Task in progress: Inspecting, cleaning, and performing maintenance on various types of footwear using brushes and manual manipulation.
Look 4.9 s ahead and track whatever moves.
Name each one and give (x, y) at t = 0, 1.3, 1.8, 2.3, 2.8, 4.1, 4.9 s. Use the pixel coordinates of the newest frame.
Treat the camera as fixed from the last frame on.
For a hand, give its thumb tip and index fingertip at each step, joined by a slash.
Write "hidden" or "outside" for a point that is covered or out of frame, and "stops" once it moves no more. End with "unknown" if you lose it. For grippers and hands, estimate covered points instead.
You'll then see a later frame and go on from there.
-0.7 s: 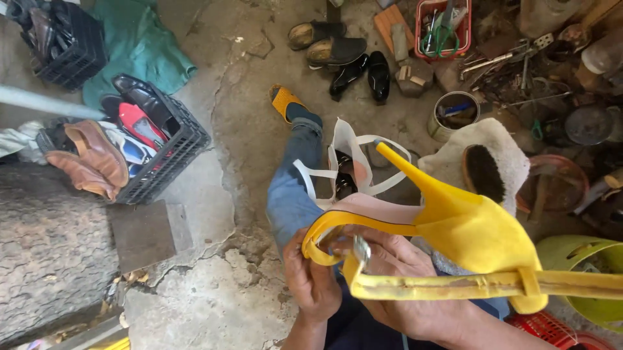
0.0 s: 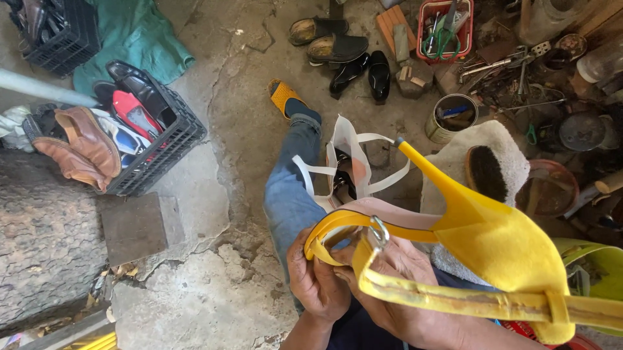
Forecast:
yellow high-heeled sandal: (433, 229) (418, 185) (407, 183) (428, 271) (423, 287) (351, 218) (342, 229)
left hand: (316, 257)/(310, 232) (348, 241)/(335, 224) (308, 241)/(298, 217) (301, 287)/(303, 271) (310, 283)/(300, 253) (337, 240)/(325, 222) (322, 234)/(316, 192)
right hand: (345, 275)/(342, 250) (371, 241)/(359, 239) (391, 251)/(381, 220) (378, 274)/(394, 268) (366, 305)/(347, 275) (384, 217)/(378, 231) (365, 245)/(352, 234)

